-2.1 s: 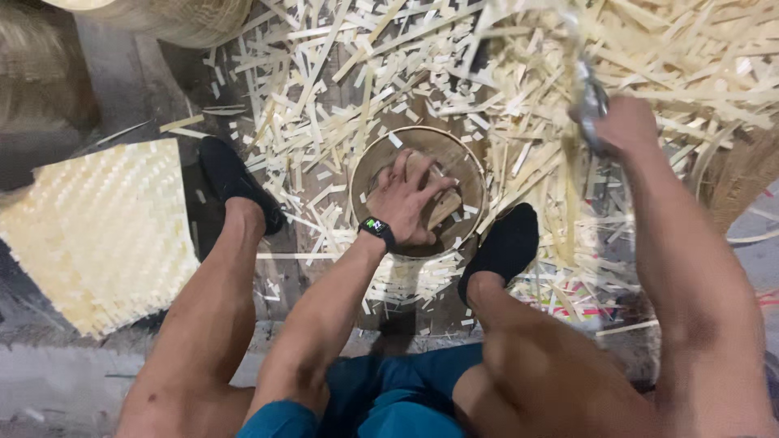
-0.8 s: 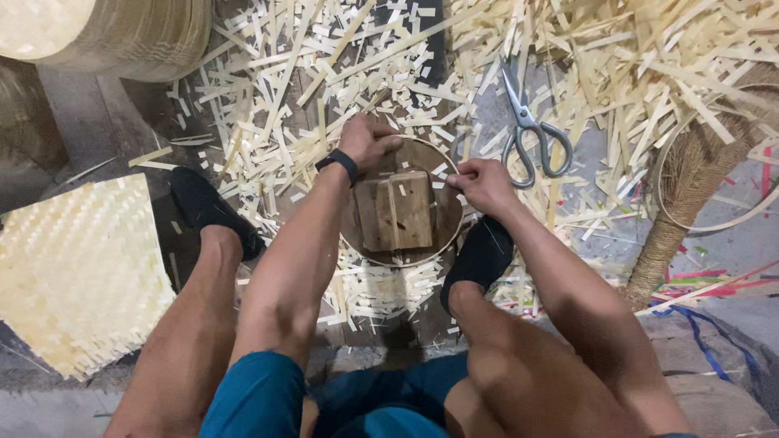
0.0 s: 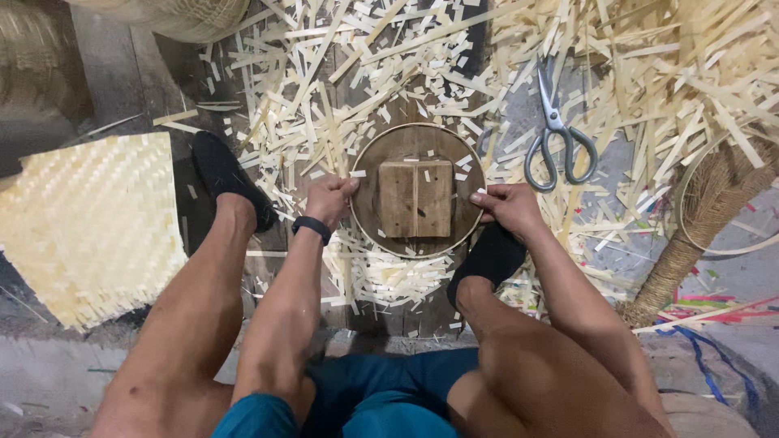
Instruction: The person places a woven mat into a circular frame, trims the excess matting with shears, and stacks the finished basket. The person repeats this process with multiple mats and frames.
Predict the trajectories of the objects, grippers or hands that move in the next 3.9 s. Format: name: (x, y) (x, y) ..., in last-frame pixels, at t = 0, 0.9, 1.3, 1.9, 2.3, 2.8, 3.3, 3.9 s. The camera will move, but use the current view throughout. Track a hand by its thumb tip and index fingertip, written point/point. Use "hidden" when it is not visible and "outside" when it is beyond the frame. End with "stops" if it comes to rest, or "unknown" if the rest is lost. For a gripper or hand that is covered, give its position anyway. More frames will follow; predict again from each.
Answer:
round woven bamboo basket: (416, 190) (409, 161) (426, 131) (321, 118) (388, 158) (389, 138) outside outside
round wooden mold with block handle: (416, 193) (410, 158) (450, 140) (450, 159) (408, 148) stops
left hand: (356, 183)/(355, 186) (374, 207)/(372, 212) (396, 191)/(388, 151) (218, 106)/(247, 102) (311, 109)/(320, 112) (443, 203)/(448, 174) (249, 64)/(253, 31) outside
right hand: (475, 196)/(476, 198) (467, 183)/(484, 169) (460, 151)/(447, 134) (504, 171)/(466, 164) (485, 196)/(480, 191) (479, 205)/(480, 204) (478, 201)/(480, 200) (473, 196)/(477, 195)

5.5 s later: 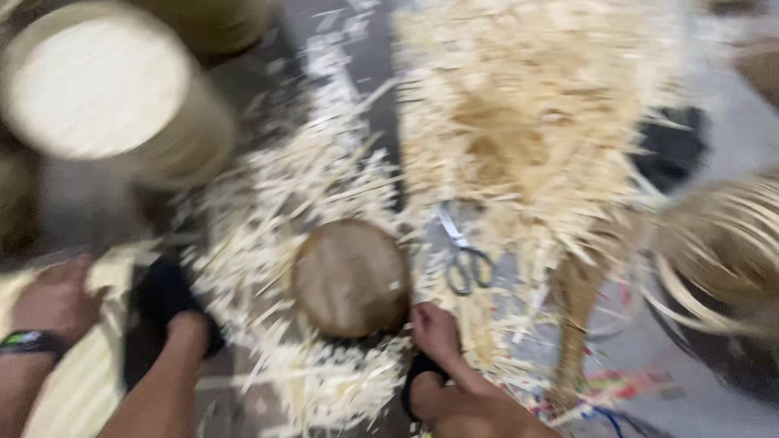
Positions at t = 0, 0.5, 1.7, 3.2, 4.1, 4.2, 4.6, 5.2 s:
square woven bamboo mat: (79, 353) outside (341, 280) (337, 288) stops
thin bamboo hoop: hidden hidden hidden hidden (409, 363) (387, 341) (387, 313) (398, 313)
left hand: (83, 321)/(34, 314) (66, 388)/(58, 393) (288, 299)/(274, 306) (313, 254)/(343, 267) (310, 255)/(351, 300) (307, 256)/(338, 289) (311, 267)/(331, 281) (315, 251)/(328, 279)
right hand: (416, 313)/(417, 313) (407, 310)/(409, 308) (393, 291)/(400, 286) (524, 205)/(536, 177) (332, 311)/(355, 303) (361, 269)/(372, 249) (387, 244)/(394, 240) (350, 240)/(402, 255)

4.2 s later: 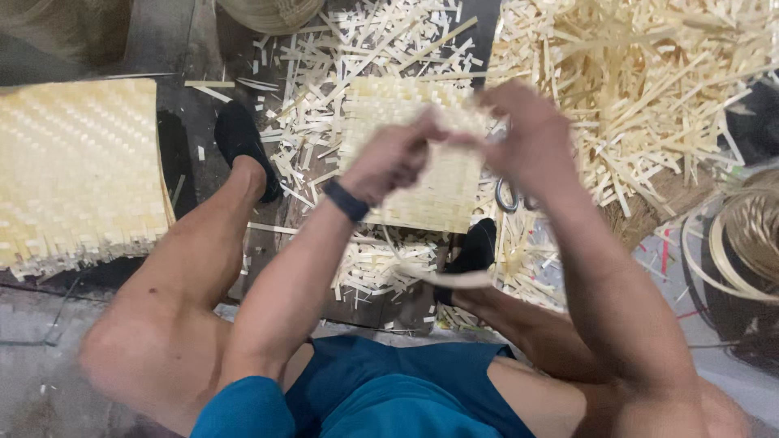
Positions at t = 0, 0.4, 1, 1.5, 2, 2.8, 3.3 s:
thin bamboo hoop: (469, 207) (476, 182) (482, 187) (468, 156) (441, 93) (446, 161) (418, 136)
left hand: (417, 99)/(430, 148) (416, 113)/(427, 137) (420, 101)/(423, 135) (396, 93)/(394, 129) (326, 69)/(338, 98) (365, 100)/(367, 129) (331, 110)/(344, 119)
right hand: (469, 127)/(483, 111) (506, 105)/(505, 110) (462, 96)/(501, 133) (532, 79)/(523, 109) (549, 114)/(550, 86) (547, 100)/(513, 127) (495, 140)/(500, 133)

